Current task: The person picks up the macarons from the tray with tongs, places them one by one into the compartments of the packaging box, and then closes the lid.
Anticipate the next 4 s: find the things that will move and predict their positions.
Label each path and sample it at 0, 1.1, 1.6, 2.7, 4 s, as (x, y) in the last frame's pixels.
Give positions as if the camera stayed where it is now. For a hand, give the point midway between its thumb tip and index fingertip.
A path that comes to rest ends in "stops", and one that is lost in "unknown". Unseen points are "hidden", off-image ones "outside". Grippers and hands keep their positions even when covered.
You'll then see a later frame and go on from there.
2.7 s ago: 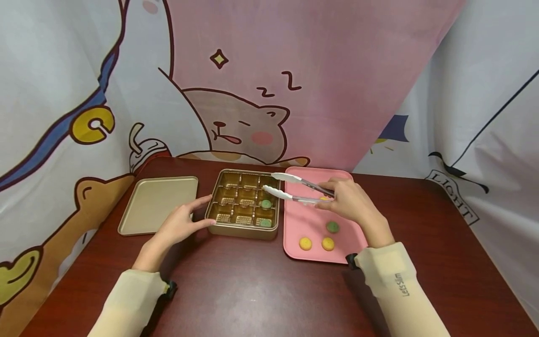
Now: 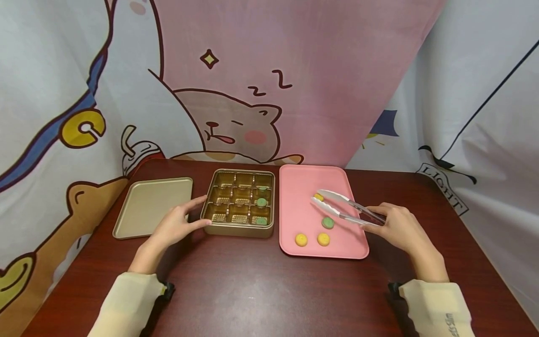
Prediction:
white-tipped metal tongs: (348, 210) (348, 211) (347, 211) (338, 204) (322, 207)
yellow macaron: (318, 198) (318, 198) (317, 197) (308, 192) (290, 196)
right hand: (371, 218) (371, 221) (371, 220) (361, 214) (347, 215)

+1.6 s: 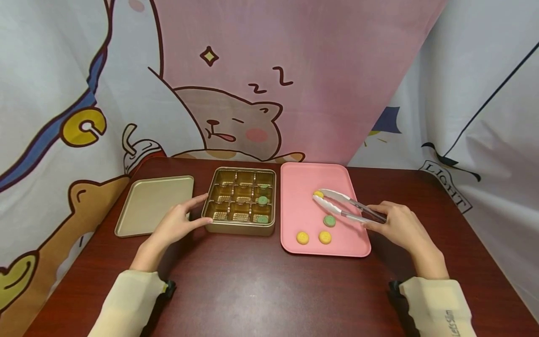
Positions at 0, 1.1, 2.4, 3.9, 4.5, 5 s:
white-tipped metal tongs: (349, 209) (340, 202) (323, 205) (292, 209) (286, 211) (283, 211)
yellow macaron: (318, 196) (309, 190) (291, 194) (259, 201) (251, 204) (247, 205)
right hand: (373, 218) (363, 212) (349, 213) (318, 217) (310, 218) (307, 218)

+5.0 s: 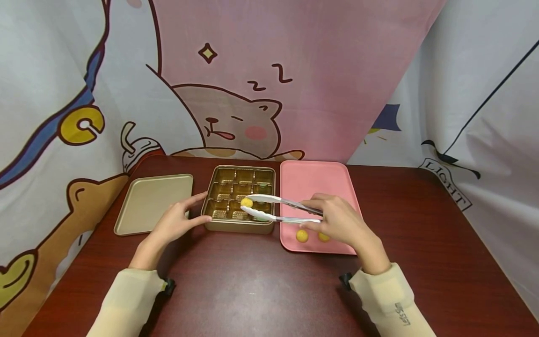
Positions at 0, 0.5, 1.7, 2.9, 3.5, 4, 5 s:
white-tipped metal tongs: (282, 210) (282, 209) (313, 210) (334, 228) (342, 241) stops
yellow macaron: (247, 203) (243, 215) stops
right hand: (306, 217) (306, 216) (338, 219) (359, 237) (368, 249) stops

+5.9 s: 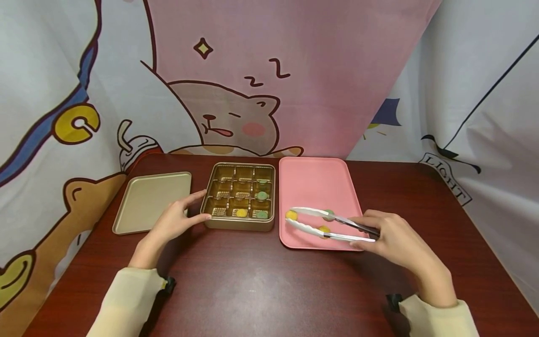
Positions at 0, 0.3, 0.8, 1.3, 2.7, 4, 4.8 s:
white-tipped metal tongs: (331, 226) (323, 220) (310, 209) (298, 201) (280, 197) (287, 193) (315, 203)
yellow macaron: (291, 216) (284, 211) (273, 200) (263, 192) (247, 190) (242, 195) (242, 195)
right hand: (356, 234) (349, 228) (335, 217) (323, 211) (303, 204) (312, 203) (341, 213)

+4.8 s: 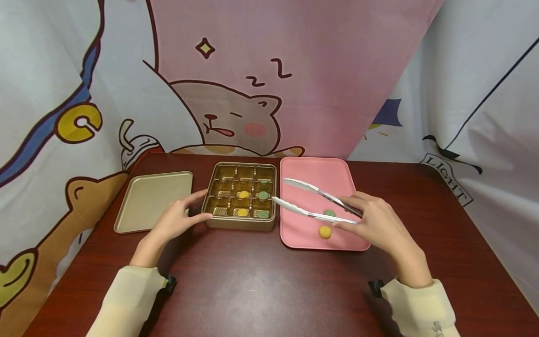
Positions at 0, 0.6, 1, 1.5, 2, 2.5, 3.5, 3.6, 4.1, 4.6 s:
white-tipped metal tongs: (316, 203) (331, 210) (338, 216) (348, 226) (362, 241) (366, 245) (364, 240) (363, 239) (351, 227) (339, 214)
yellow macaron: (325, 231) (325, 231) (325, 231) (325, 231) (325, 231) (325, 230) (323, 225) (322, 223) (312, 214) (302, 202)
right hand: (342, 213) (358, 223) (364, 228) (373, 239) (385, 254) (389, 257) (387, 251) (386, 249) (375, 238) (365, 223)

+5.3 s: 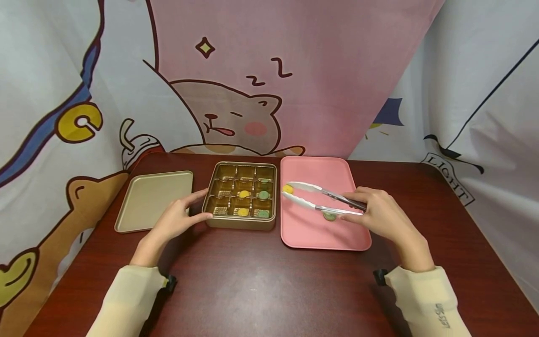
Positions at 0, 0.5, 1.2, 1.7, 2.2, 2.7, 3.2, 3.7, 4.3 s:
white-tipped metal tongs: (323, 199) (311, 192) (292, 179) (289, 172) (286, 171) (280, 173) (286, 174) (306, 179) (335, 196)
yellow macaron: (288, 190) (278, 182) (261, 170) (258, 163) (256, 163) (250, 167) (246, 179) stops
right hand: (347, 208) (334, 200) (315, 185) (312, 177) (309, 176) (303, 179) (307, 180) (331, 186) (360, 206)

